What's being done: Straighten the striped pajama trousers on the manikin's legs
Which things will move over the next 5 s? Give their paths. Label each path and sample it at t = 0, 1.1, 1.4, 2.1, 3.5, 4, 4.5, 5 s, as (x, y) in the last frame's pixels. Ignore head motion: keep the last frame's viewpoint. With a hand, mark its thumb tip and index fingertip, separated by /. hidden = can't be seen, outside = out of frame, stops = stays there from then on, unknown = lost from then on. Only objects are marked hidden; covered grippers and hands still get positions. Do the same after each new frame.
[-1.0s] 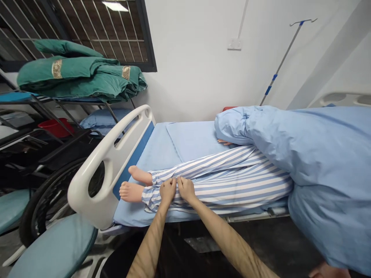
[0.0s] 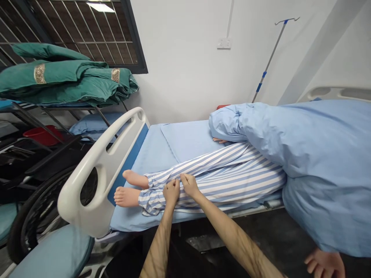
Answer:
left hand: (176, 180)/(178, 188) (183, 175)/(187, 182) (184, 176)/(186, 183) (185, 166)/(187, 177) (194, 172)/(193, 181) (196, 177)/(193, 185) (196, 168)/(194, 177) (204, 176)/(203, 183)
right hand: (180, 174)/(183, 184) (185, 174)/(185, 183) (185, 172)/(186, 181) (191, 173)/(192, 182) (197, 172)/(199, 181) (204, 162)/(206, 173) (205, 170)/(206, 179) (207, 169)/(210, 178)

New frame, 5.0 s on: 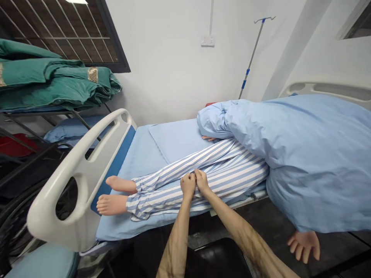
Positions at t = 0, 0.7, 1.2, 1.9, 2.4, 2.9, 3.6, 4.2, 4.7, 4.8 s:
left hand: (193, 177)/(192, 184) (193, 172)/(191, 180) (200, 168)/(200, 176) (203, 174)/(202, 180) (211, 163)/(210, 170) (215, 170)/(220, 175) unknown
right hand: (196, 170)/(199, 179) (202, 171)/(205, 180) (205, 168)/(207, 178) (213, 166)/(217, 174) (218, 164)/(219, 173) (221, 159)/(224, 169) (228, 166)/(231, 175) (224, 168)/(228, 175) (153, 181)/(159, 188) (153, 186)/(158, 192)

